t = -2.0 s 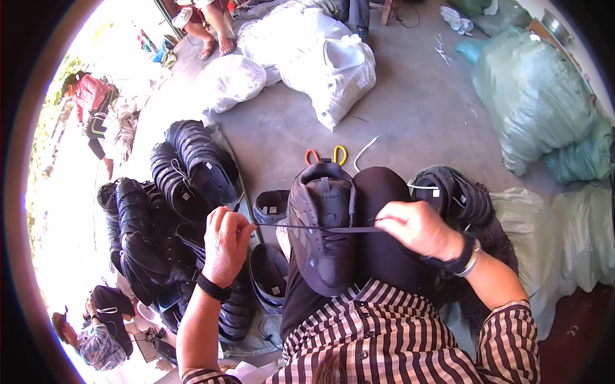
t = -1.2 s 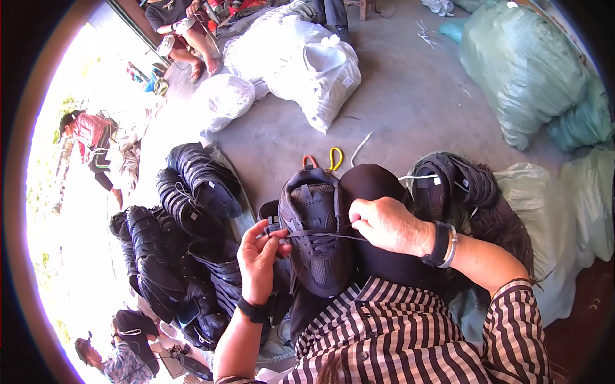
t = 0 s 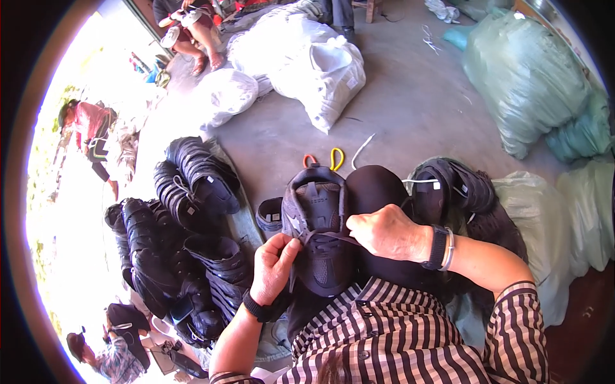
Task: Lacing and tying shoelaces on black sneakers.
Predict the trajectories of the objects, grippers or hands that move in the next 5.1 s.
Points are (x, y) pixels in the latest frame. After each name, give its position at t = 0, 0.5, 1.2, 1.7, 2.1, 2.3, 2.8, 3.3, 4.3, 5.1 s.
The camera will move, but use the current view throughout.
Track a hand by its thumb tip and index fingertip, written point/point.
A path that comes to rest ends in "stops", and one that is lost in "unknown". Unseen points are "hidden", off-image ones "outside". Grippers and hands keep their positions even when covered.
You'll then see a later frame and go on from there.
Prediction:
black sneaker: (319, 230) (320, 230) (320, 231) (322, 232) (321, 226) (320, 232) (321, 239) (317, 247) (322, 232) (324, 233)
black shoelace: (322, 235) (324, 234) (327, 233) (328, 234) (326, 229) (324, 235) (325, 235) (332, 241) (337, 223) (333, 238)
left hand: (296, 240)/(300, 246) (301, 232)/(304, 244) (305, 230)/(301, 235) (308, 231)/(302, 236) (308, 228)/(302, 233) (304, 236)/(298, 226) (305, 227)/(311, 218) (308, 242)/(301, 241) (307, 217)/(309, 210) (306, 229)/(307, 225)
right hand: (356, 229)/(363, 228) (356, 221)/(360, 221) (357, 223)/(363, 224) (357, 221)/(364, 226) (351, 224)/(359, 220) (354, 224)/(355, 219) (361, 233)/(357, 223) (344, 237)/(350, 230) (362, 147)/(358, 160) (355, 196)/(349, 200)

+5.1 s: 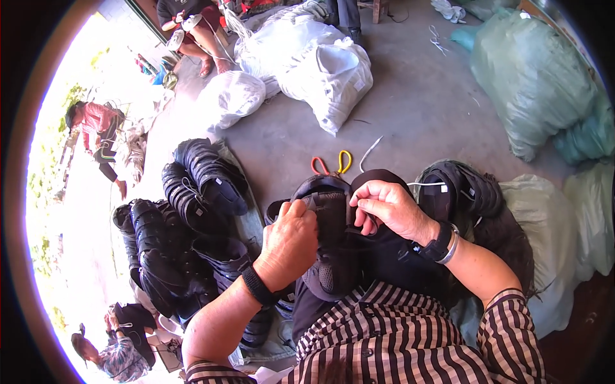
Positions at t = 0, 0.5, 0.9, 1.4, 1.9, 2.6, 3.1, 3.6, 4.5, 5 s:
black shoelace: (338, 243) (339, 242) (341, 235) (352, 229) (353, 227) (331, 240) (332, 239) (330, 239) (324, 244) (321, 234)
left hand: (312, 234)/(312, 230) (321, 234)/(322, 220) (325, 230)/(326, 216) (336, 234)/(335, 229) (349, 246)/(348, 239) (314, 225)/(311, 222) (316, 227)/(314, 223) (316, 223)/(313, 222) (322, 254)/(328, 272) (216, 238)/(231, 229)
right hand: (359, 201)/(353, 205) (357, 206)/(348, 207) (357, 199)/(353, 198) (359, 198)/(356, 197) (345, 212)/(347, 208) (347, 215)/(349, 213) (344, 224)/(346, 221) (338, 220)/(341, 215) (335, 244)/(349, 231) (377, 202)/(364, 216)

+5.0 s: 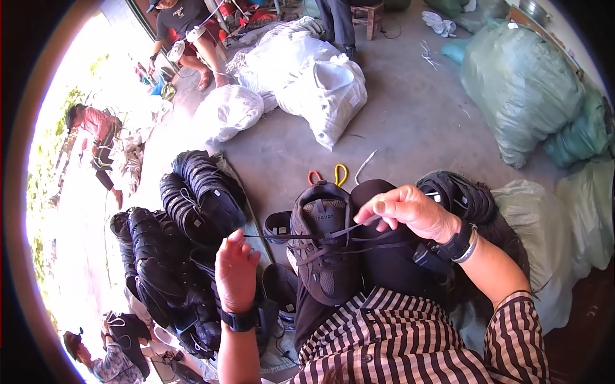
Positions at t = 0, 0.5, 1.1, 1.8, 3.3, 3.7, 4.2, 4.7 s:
black shoelace: (325, 238) (321, 241) (334, 238) (337, 237) (323, 240) (320, 240) (320, 243) (326, 241)
left hand: (221, 243)/(236, 235) (168, 251)/(173, 239) (322, 268)/(325, 255) (318, 246)/(326, 240) (254, 221)/(255, 216) (189, 228)/(190, 224) (216, 253)/(219, 250) (280, 237)/(283, 229)
right hand: (377, 206)/(365, 220) (469, 149)/(476, 169) (404, 195)/(395, 195) (358, 236)/(358, 225) (364, 246)/(364, 244) (359, 214)/(351, 218) (398, 239)/(396, 248) (364, 214)/(362, 211)

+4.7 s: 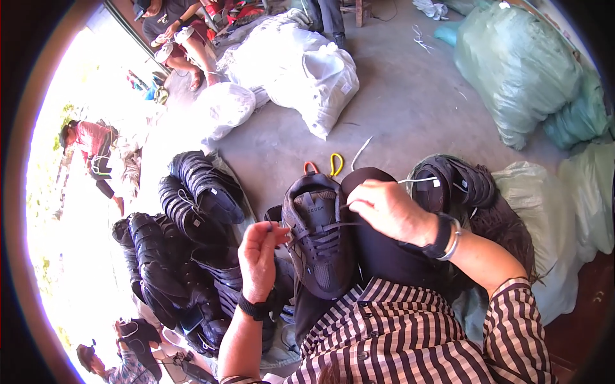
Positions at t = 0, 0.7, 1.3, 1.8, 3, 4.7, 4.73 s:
black shoelace: (318, 233) (325, 239) (319, 235) hidden (334, 231) (315, 219) (313, 214)
left hand: (272, 232)/(275, 224) (301, 237)/(301, 243) (303, 234)/(305, 217) (310, 232)/(311, 222) (334, 232)/(331, 223) (292, 235)/(293, 222) (293, 235)/(294, 223)
right hand: (355, 203)/(353, 201) (350, 226)/(356, 225) (343, 226)/(344, 225) (354, 221)/(352, 219) (354, 224)/(352, 223) (310, 180)/(314, 182) (323, 160)/(325, 163)

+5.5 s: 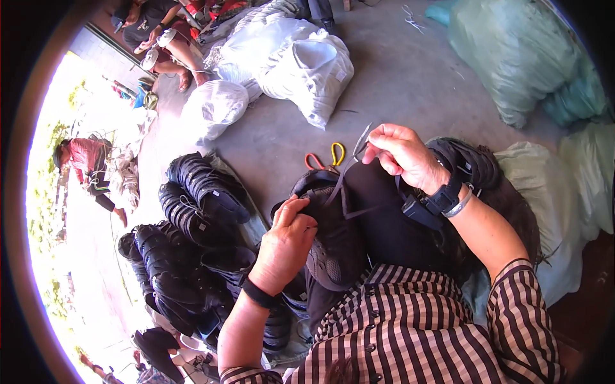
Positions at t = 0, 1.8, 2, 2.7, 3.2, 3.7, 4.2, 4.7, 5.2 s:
black shoelace: (338, 200) (345, 217) (325, 229) (327, 229) (330, 232) (333, 230) hidden hidden hidden
left hand: (315, 233)/(310, 228) (282, 207)/(293, 220) (179, 221)/(187, 224) (252, 226)/(259, 227) (305, 237)/(308, 244) (308, 225)/(313, 233) (315, 223)/(310, 206) (332, 215)/(328, 205) (319, 182)/(328, 181)

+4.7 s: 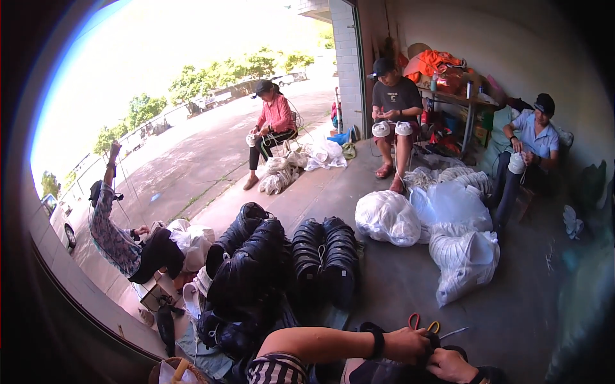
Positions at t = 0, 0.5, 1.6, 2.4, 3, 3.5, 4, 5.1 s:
left hand: (412, 362)/(416, 354) (428, 339)/(430, 343) (357, 310)/(366, 315) (366, 326)/(367, 325) (388, 359)/(383, 357) (397, 332)/(404, 322) (397, 349)/(394, 352) (398, 349)/(396, 352)
right hand: (427, 366)/(428, 361) (437, 345)/(432, 340) (515, 356)/(513, 355) (430, 366)/(432, 368) (433, 363)/(433, 355) (423, 360)/(423, 359) (444, 357)/(438, 361) (438, 383)/outside

